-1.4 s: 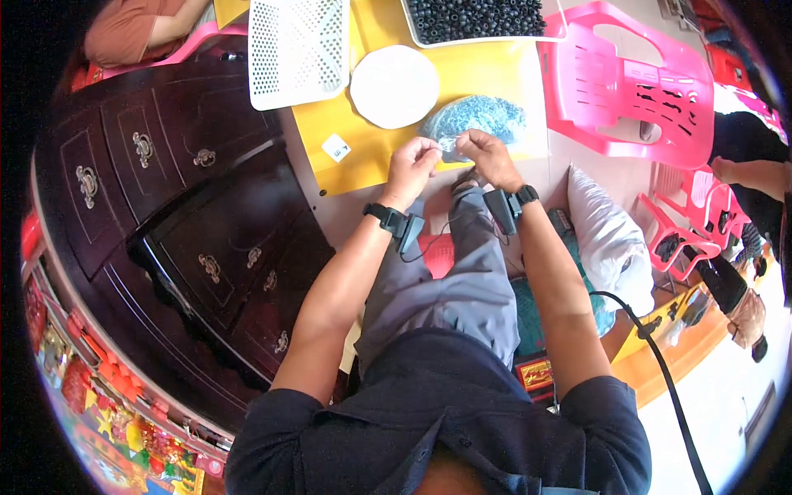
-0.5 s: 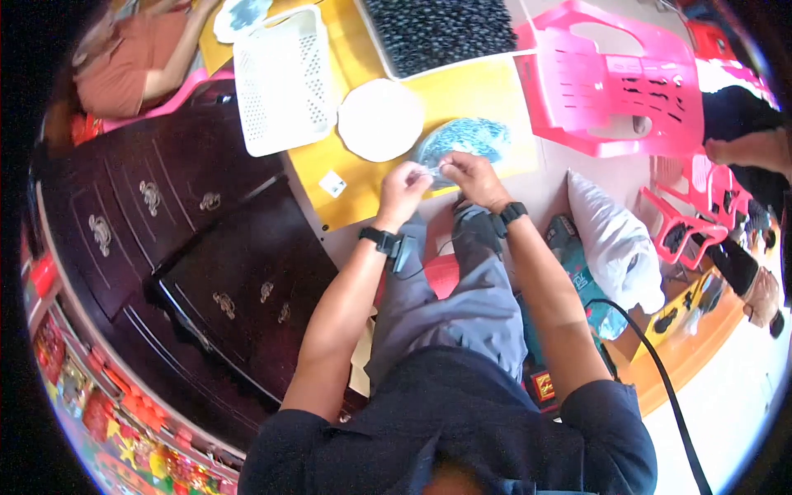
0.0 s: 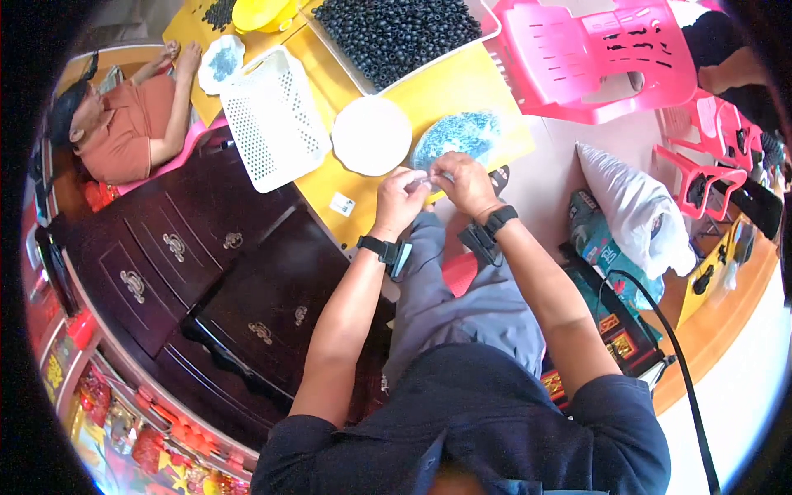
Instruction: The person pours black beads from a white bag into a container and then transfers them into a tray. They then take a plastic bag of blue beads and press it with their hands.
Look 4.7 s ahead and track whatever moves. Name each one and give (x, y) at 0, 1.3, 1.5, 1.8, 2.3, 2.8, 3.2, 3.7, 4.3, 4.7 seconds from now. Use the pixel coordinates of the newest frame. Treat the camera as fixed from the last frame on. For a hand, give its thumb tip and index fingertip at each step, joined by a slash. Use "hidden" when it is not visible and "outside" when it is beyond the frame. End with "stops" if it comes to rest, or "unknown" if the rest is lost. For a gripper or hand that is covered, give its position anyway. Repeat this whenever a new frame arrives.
left hand: (426, 184)/(427, 176) (441, 201)/(434, 202) (437, 198)/(433, 202) (426, 187)/(427, 191) (438, 183)/(436, 193) (436, 182)/(426, 190) (431, 176)/(424, 179) (430, 183)/(428, 183) (427, 184)/(429, 176) (432, 185)/(435, 174)
right hand: (437, 179)/(438, 173) (445, 188)/(439, 196) (442, 187)/(438, 194) (443, 183)/(438, 191) (438, 192)/(432, 192) (442, 188)/(437, 192) (447, 184)/(448, 190) (436, 181)/(431, 188) (437, 188)/(437, 187) (435, 196)/(433, 186)

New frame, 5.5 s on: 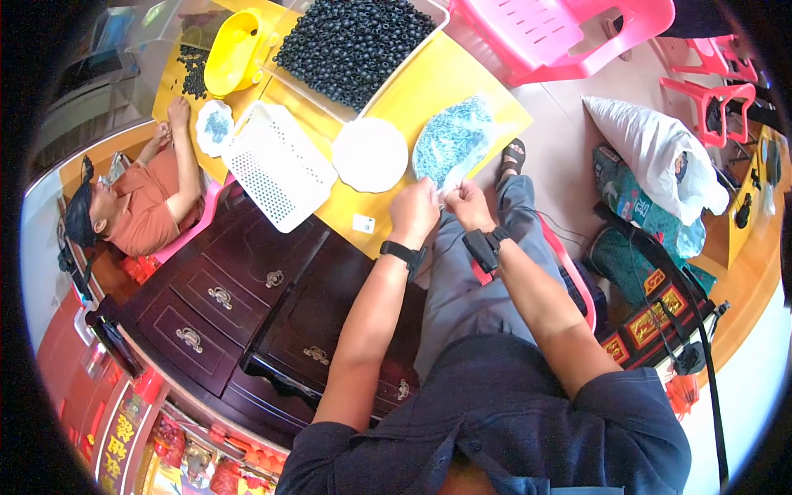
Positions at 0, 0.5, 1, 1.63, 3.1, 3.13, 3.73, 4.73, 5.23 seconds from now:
left hand: (433, 196)/(429, 190) (431, 183)/(425, 176) (440, 187)/(437, 190) (440, 178)/(434, 174) (431, 176)/(428, 173) (432, 175)/(429, 173) (440, 156)/(448, 167) (440, 163)/(445, 172) (434, 162)/(431, 165)
right hand: (443, 192)/(444, 190) (439, 184)/(438, 175) (448, 195)/(456, 192) (450, 184)/(457, 182) (444, 177)/(457, 172) (444, 173)/(456, 168) (450, 157)/(455, 155) (439, 157)/(444, 154) (445, 161)/(454, 165)

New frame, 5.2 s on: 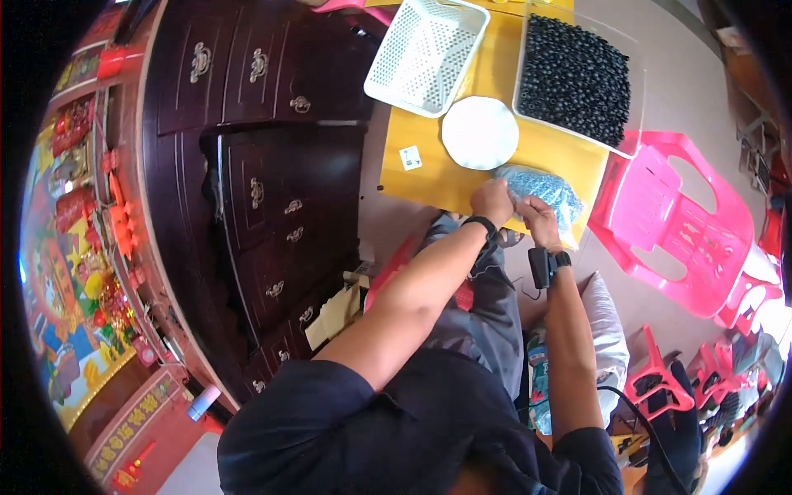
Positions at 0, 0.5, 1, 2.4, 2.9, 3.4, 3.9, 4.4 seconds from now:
left hand: (507, 194)/(502, 192) (518, 196)/(519, 203) (522, 199)/(521, 208) (493, 207)/(490, 203) (516, 233)/(518, 215) (527, 227)/(524, 224) (523, 233)/(518, 230) (515, 206)/(509, 204)
right hand: (519, 205)/(520, 213) (525, 201)/(527, 210) (525, 200)/(523, 210) (521, 204)/(526, 210) (525, 196)/(528, 208) (533, 182)/(536, 190) stops

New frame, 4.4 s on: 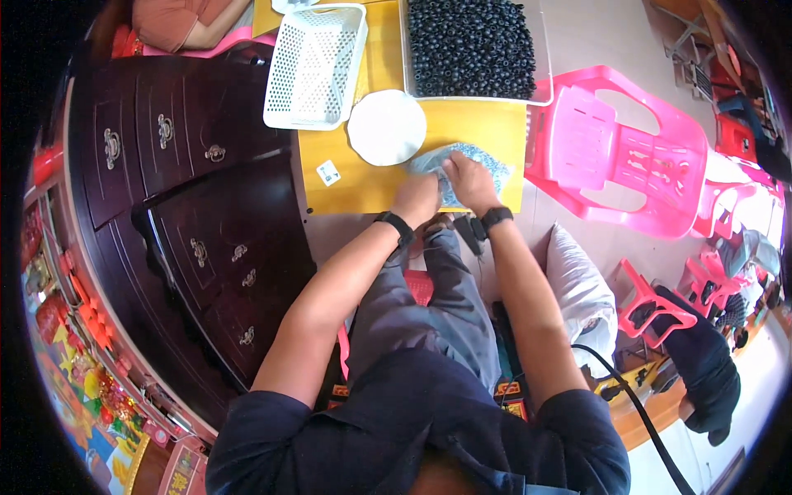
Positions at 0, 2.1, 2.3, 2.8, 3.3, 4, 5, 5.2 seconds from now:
left hand: (442, 189)/(436, 189) (444, 185)/(445, 178) (444, 186)/(444, 177) (445, 190)/(445, 179) (446, 188)/(447, 186) (433, 191)/(433, 179) (395, 159)/(402, 156) (377, 147)/(381, 145)
right hand: (449, 163)/(456, 166) (473, 182)/(454, 180) (473, 182)/(455, 182) (475, 183)/(455, 185) (480, 186)/(457, 183) (453, 205)/(422, 199) (425, 174)/(416, 164) (429, 180)/(416, 165)

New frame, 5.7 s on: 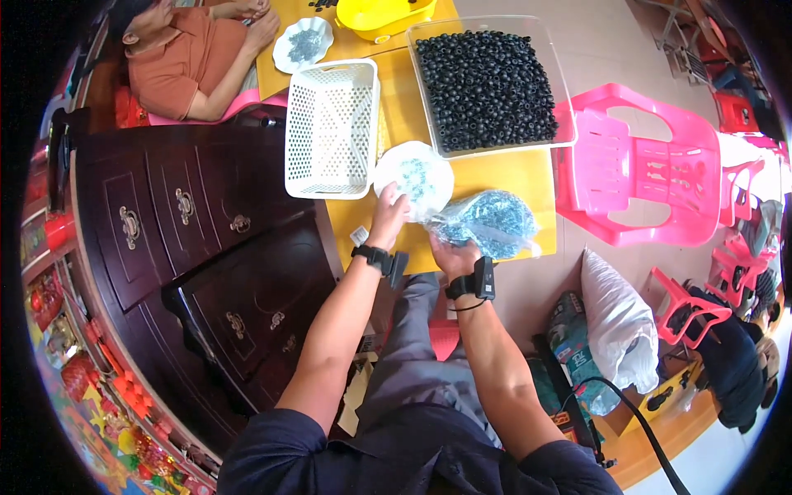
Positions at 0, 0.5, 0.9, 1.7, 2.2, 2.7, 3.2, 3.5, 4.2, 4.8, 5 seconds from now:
handful of blue beads: hidden hidden hidden hidden hidden hidden hidden (473, 232) (417, 209) hidden hidden
left hand: (406, 197)/(404, 187) (438, 237)/(447, 233) (453, 235)/(461, 228) (472, 241)/(467, 223) (480, 242)/(473, 224) (486, 254)/(481, 239) (483, 244)/(486, 236) (476, 238)/(477, 228) (414, 198)/(420, 197) (433, 224)/(437, 214) (445, 234)/(458, 228)
right hand: (470, 235)/(452, 221) (471, 243)/(446, 234) (466, 247)/(445, 245) (475, 252)/(471, 245) (492, 250)/(482, 239) (508, 239)/(483, 229) (508, 238)/(474, 230) (503, 241)/(480, 228) (481, 240)/(450, 228) (478, 250)/(454, 247) (477, 257)/(467, 253)

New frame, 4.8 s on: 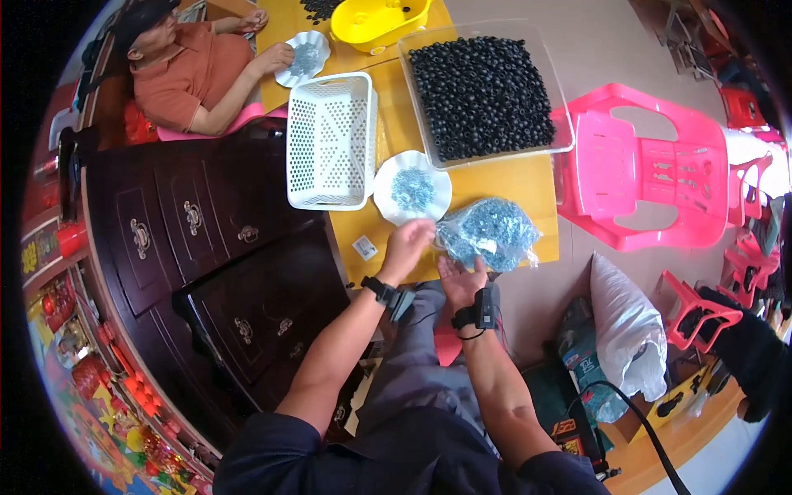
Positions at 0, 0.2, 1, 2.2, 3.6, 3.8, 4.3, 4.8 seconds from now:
left hand: (429, 233)/(434, 224) (442, 243)/(455, 237) (450, 237)/(454, 233) (473, 251)/(475, 243) (487, 256)/(483, 239) (494, 258)/(488, 243) (482, 255)/(485, 244) (461, 243)/(462, 231)
right hand: (478, 258)/(455, 255) (477, 265)/(468, 261) (481, 262)/(482, 257) (491, 262)/(507, 252) (516, 252)/(494, 234) (489, 258)/(463, 246) (482, 245)/(473, 247) (476, 255)/(457, 241)

